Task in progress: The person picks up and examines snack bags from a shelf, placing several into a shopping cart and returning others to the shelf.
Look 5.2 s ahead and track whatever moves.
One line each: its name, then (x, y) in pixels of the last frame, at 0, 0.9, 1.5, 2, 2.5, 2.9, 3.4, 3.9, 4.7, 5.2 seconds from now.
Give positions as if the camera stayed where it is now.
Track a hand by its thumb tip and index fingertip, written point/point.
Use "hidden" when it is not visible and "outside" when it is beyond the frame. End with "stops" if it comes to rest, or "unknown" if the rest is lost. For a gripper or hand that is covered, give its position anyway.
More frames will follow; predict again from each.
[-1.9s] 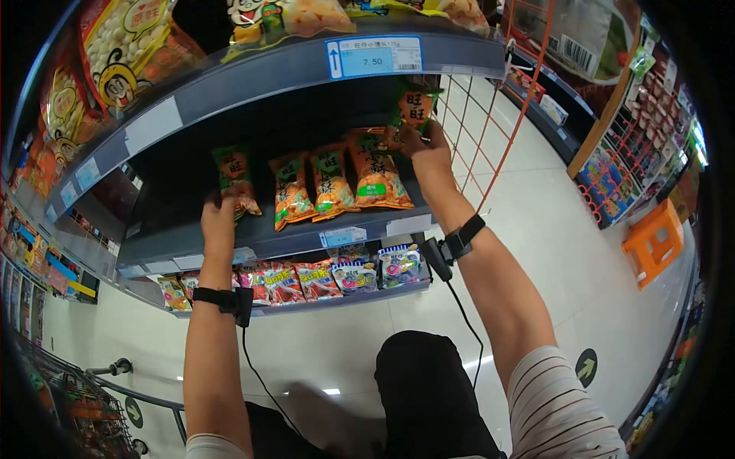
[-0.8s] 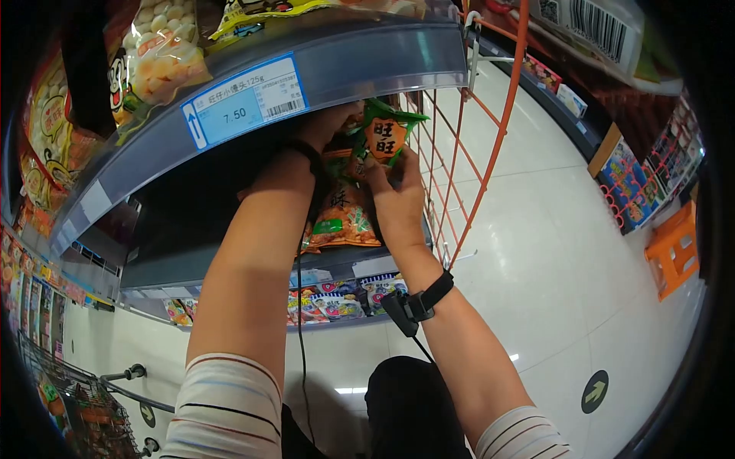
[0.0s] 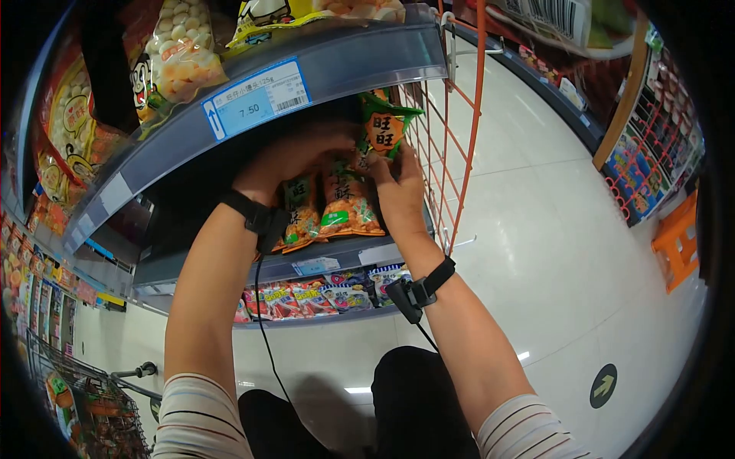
green-topped orange snack bag: (382, 134) (373, 124) (385, 120) (389, 121) (381, 119) (379, 118) (374, 126) (374, 126) hidden hidden
orange snack bag with green logo: (259, 204) (259, 204) (259, 204) (259, 204) (259, 204) (259, 204) (261, 225) (250, 218) (385, 133) (390, 134)
left hand: (352, 134)/(362, 132) (371, 144)/(370, 130) (395, 137)/(379, 136) (385, 120)/(374, 101) (391, 139)/(387, 115) (397, 142)/(389, 119) (268, 201)/(258, 185) (254, 205)/(247, 201) (398, 134)/(356, 107) (394, 144)/(362, 116)
right hand: (373, 160)/(393, 140) (385, 188)/(395, 157) (375, 192)/(384, 170) (361, 200)/(373, 178) (361, 203)/(367, 180) (360, 201)/(368, 181) (354, 203)/(366, 182) (346, 205)/(363, 187) (363, 209)/(366, 202) (368, 200)/(375, 184)

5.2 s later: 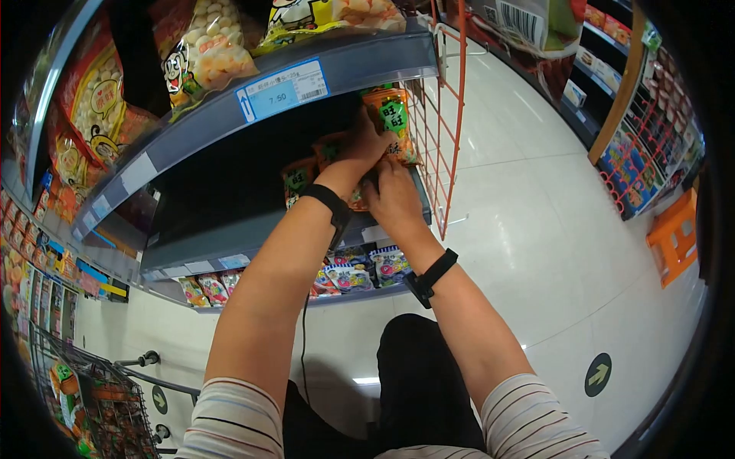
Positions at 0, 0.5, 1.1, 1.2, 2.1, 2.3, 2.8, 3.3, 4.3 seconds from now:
orange snack bag with green logo: (390, 124) (387, 94) stops
orange snack bag with green logo: (299, 182) (299, 182) (283, 198) (274, 188) (391, 138) (389, 137) (389, 139) (390, 139) (388, 147)
orange snack bag with green logo: (335, 157) (335, 157) (335, 157) (335, 157) (335, 157) (335, 157) (335, 157) (335, 157) (296, 179)
left hand: (394, 133)/(366, 108) (314, 181)/(299, 168) (292, 194)/(278, 189) (283, 185)/(271, 182) (410, 168)/(364, 127) (403, 165)/(365, 125) (387, 169)/(370, 145) (391, 170)/(376, 147) (309, 223)/(301, 200)
right hand: (370, 182)/(377, 168) (366, 181)/(376, 174) (354, 187)/(368, 181) (359, 186)/(368, 182) (402, 227)/(406, 193) (401, 207)/(405, 171) (394, 202)/(396, 171) (396, 204)/(401, 175) (327, 214)/(326, 192)

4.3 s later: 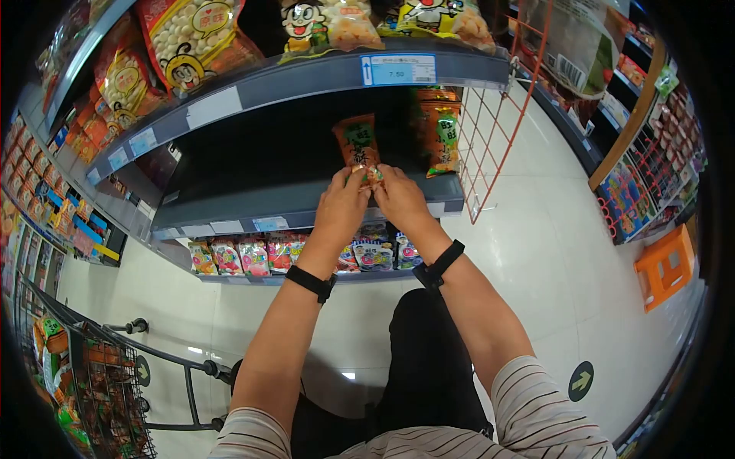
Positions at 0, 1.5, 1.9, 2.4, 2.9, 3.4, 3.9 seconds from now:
orange snack bag with green logo: (359, 150) (298, 170) stops
left hand: (366, 191)/(361, 170) (250, 320)/(239, 302) (255, 323)/(244, 304) (195, 316)/(179, 294) (68, 385)/(55, 372) unknown
right hand: (380, 186)/(381, 168) (431, 178)/(438, 155) (430, 176)/(437, 163) (380, 209)/(375, 188) (326, 213)/(319, 198) (330, 210)/(325, 198) (205, 267)/(197, 254)

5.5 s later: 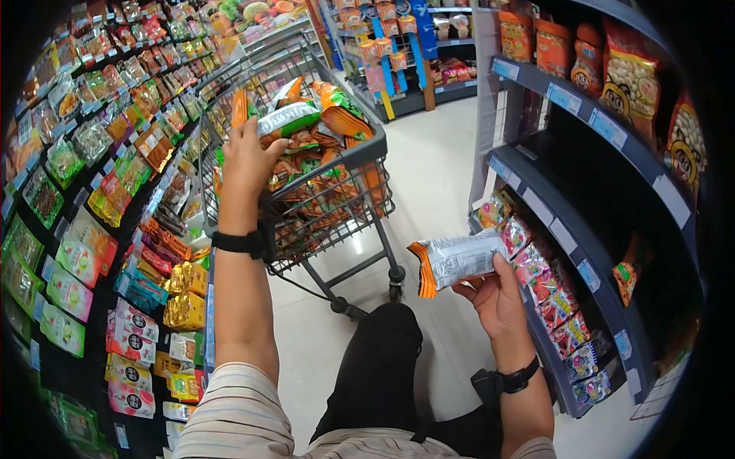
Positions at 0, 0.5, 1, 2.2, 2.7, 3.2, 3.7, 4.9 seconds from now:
orange snack bag with silver back: (459, 260) (482, 275) (507, 278) (661, 340) (664, 323) (659, 341) (655, 334) (658, 285)
green-topped snack bag with silver back: (288, 118) (293, 118) (312, 52) (631, 314) (633, 306) (643, 319) (650, 354) (659, 365)
green-topped snack bag with silver back: (239, 110) (255, 113) hidden (667, 291) (671, 310) stops
left hand: (282, 141)/(251, 118) (273, 138)/(255, 123) (269, 88)/(241, 69) (654, 294)/(649, 300) (652, 281)/(649, 267) (658, 292)/(658, 276) (662, 309)/(664, 297) (653, 293)/(652, 275)
right hand: (498, 254)/(477, 247) (519, 270)/(497, 262) (543, 275)/(521, 266) (672, 344)/(669, 335) (670, 332)/(664, 327) (664, 351)/(665, 345) (651, 369)/(654, 357) (662, 382)/(664, 364)

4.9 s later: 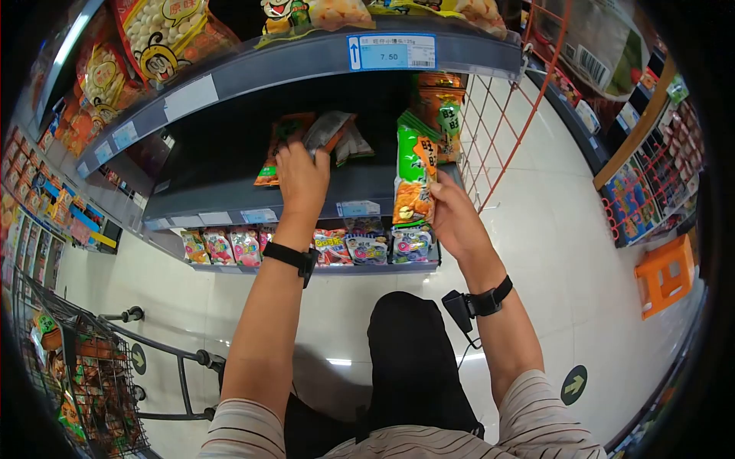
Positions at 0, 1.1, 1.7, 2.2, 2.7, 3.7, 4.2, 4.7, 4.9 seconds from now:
orange snack bag with silver back: (326, 133) (315, 143) stops
green-topped snack bag with silver back: (416, 171) (303, 113) (293, 124) (287, 120) (293, 125) (362, 95) (323, 108) (293, 116) (303, 108)
left hand: (320, 148)/(302, 139) (314, 161)/(319, 159) (338, 153)/(334, 135) (342, 163)/(333, 154) (340, 171)/(336, 160) (366, 134)/(357, 130) (337, 132)/(328, 129) (319, 140)/(313, 130) (322, 139)/(315, 132)
right hand: (434, 181)/(418, 164) (379, 132)/(332, 152) (379, 138)/(346, 147) (368, 140)/(361, 142) (353, 161)/(354, 150) (389, 149)/(393, 143) (312, 265)/(305, 251) (245, 293)/(248, 293) (228, 304)/(233, 316)

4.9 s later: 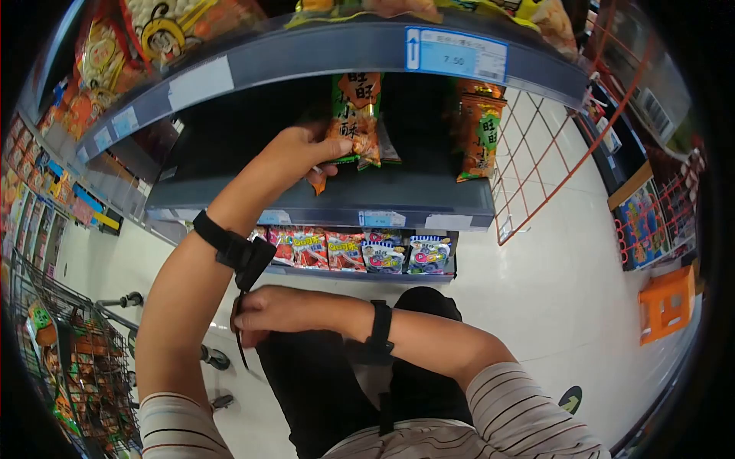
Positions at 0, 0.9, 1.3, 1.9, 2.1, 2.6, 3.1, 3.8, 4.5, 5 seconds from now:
green-topped snack bag with silver back: (357, 117) (453, 90) (448, 89) (453, 90) (453, 90) (453, 90) (453, 90) (453, 90) hidden hidden
green-topped snack bag with silver back: (387, 145) (387, 145) (387, 145) (387, 145) (387, 145) (380, 134) (402, 132) (402, 127) (432, 93) (433, 94)
left hand: (354, 143)/(343, 132) (439, 92)/(428, 90) (436, 94)/(421, 87) (437, 98)/(424, 84) (412, 114)/(406, 99) (390, 153)/(380, 121) (379, 135)/(385, 142) (385, 136)/(384, 134) (430, 105)/(428, 107) (428, 104)/(422, 91)
right hand: (235, 322)/(239, 332) (431, 183)/(425, 180) (435, 175)/(433, 170) (433, 179)/(432, 174) (431, 180)/(432, 172) (407, 152)/(403, 146) (408, 174)/(400, 163) (429, 192)/(426, 185) (444, 181)/(439, 177) (440, 182)/(438, 178)

